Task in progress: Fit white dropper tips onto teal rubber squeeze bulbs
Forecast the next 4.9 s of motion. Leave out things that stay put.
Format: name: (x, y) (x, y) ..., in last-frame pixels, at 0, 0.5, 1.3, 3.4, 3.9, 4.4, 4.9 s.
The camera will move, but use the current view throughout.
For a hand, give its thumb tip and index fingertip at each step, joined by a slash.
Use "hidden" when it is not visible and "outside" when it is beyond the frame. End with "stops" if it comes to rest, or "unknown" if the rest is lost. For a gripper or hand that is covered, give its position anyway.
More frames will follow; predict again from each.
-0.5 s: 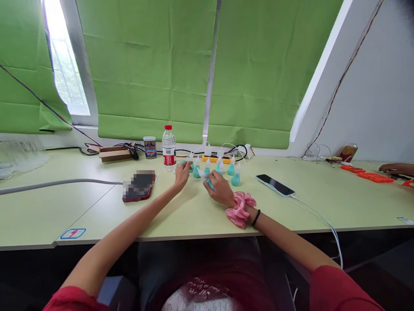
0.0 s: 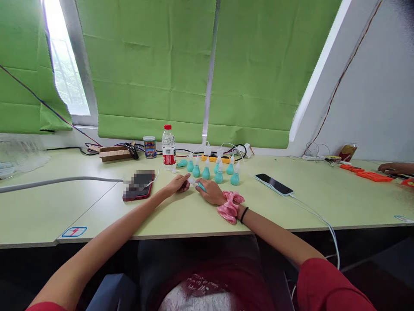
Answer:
teal rubber squeeze bulb: (201, 187) (203, 184) (204, 189) hidden (201, 189) (201, 184) (207, 177)
white dropper tip: (193, 181) (197, 179) (198, 179) hidden hidden (185, 174) (181, 177)
left hand: (191, 173)/(188, 187) (187, 166)/(185, 178) (196, 180)/(196, 183) (181, 185)/(182, 186) (200, 183)/(191, 191) (190, 169)/(182, 180) (183, 176)/(180, 179)

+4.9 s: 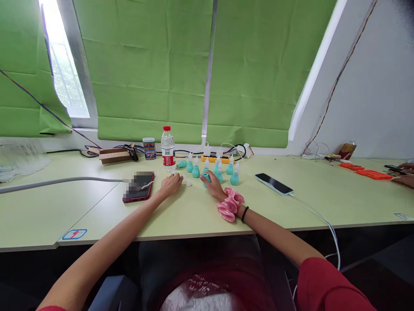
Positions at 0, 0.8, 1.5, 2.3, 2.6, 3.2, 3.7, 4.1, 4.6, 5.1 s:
teal rubber squeeze bulb: (219, 176) (219, 176) (219, 173) (204, 185) (205, 185) (206, 183) (203, 187) (203, 192) stops
white dropper tip: hidden hidden (220, 165) (196, 179) (196, 181) (199, 178) (199, 181) stops
left hand: (182, 177)/(180, 180) (191, 187)/(196, 184) (187, 188)/(194, 177) (190, 175)/(190, 186) (193, 171)/(187, 184) (180, 179)/(173, 183) (191, 182)/(189, 184) (195, 181)/(195, 185) stops
right hand: (202, 176)/(202, 178) (199, 182)/(198, 175) (218, 172)/(219, 170) (199, 188)/(197, 184) (200, 187)/(198, 184) (200, 185)/(200, 183) (196, 187)/(200, 186) (196, 187)/(202, 187) stops

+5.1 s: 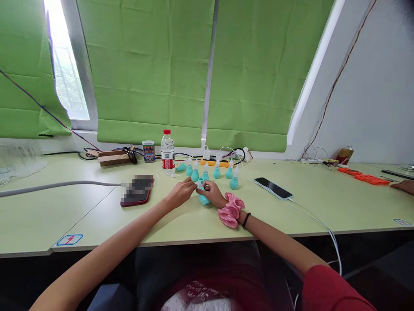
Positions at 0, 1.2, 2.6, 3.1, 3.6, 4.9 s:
teal rubber squeeze bulb: (204, 198) (202, 191) (211, 182) (210, 185) (210, 185) hidden
teal rubber squeeze bulb: (234, 183) (234, 183) (234, 183) hidden hidden (204, 190)
white dropper tip: (200, 186) (182, 184) hidden hidden hidden hidden
white dropper tip: (235, 172) (235, 172) (235, 172) hidden hidden (197, 186)
left hand: (196, 187)/(197, 190) (182, 186)/(183, 187) (188, 186)/(190, 181) (191, 187)/(189, 179) (186, 186)/(188, 181) (183, 174)/(178, 181)
right hand: (197, 191)/(203, 190) (194, 194)/(197, 193) (214, 185)/(215, 188) (224, 166)/(231, 160) unknown

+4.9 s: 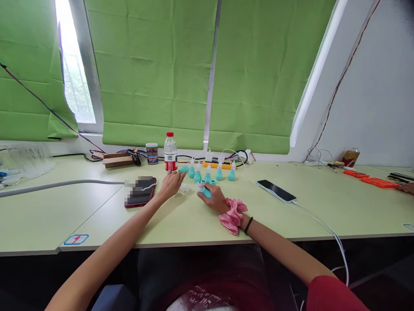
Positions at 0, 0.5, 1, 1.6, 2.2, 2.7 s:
left hand: (186, 175)/(181, 183) (188, 181)/(189, 181) (201, 186)/(200, 191) (201, 185)/(201, 187) stops

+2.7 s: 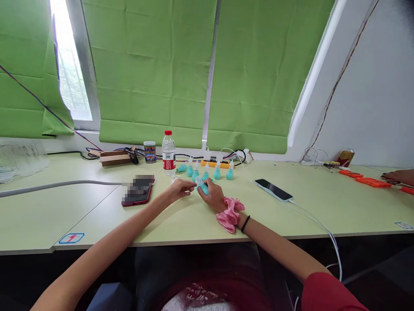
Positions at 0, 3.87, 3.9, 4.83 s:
teal rubber squeeze bulb: (204, 188) (203, 195) (202, 193) (221, 169)
left hand: (196, 185)/(196, 187) (187, 172)/(191, 185) (188, 173)/(191, 186) (184, 182)/(181, 180)
right hand: (200, 188)/(203, 185) (201, 188)/(198, 186) (199, 188)/(197, 186) (220, 170)/(219, 172)

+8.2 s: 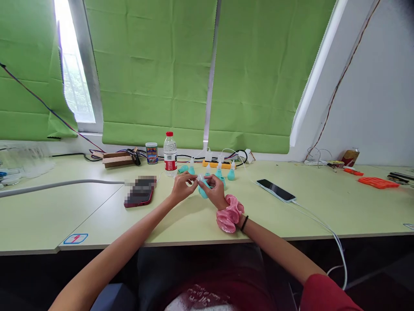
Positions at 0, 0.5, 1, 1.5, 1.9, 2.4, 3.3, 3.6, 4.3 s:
teal rubber squeeze bulb: (203, 190) (205, 191) (206, 192) (207, 189) (207, 187) (202, 190) (236, 174) (228, 181) hidden
teal rubber squeeze bulb: (207, 177) (207, 177) (207, 177) (207, 177) (207, 177) (207, 177) (207, 177) (207, 177) (207, 164)
white dropper tip: (201, 179) (203, 180) (203, 179) (205, 178) (206, 176) (194, 187) hidden hidden hidden
left hand: (198, 181)/(200, 179) (201, 181)/(203, 180) (199, 180)/(200, 182) (198, 178)/(199, 181) (189, 182)/(190, 185) (196, 178)/(189, 188) (189, 183)/(188, 180) (192, 181)/(192, 175) (203, 155)/(201, 155)
right hand: (201, 182)/(204, 180) (201, 182)/(205, 181) (201, 182)/(205, 182) (204, 178)/(205, 178) (206, 175)/(207, 176) (194, 190)/(196, 188) (231, 171)/(231, 172) (230, 177)/(229, 177) (219, 177)/(225, 164)

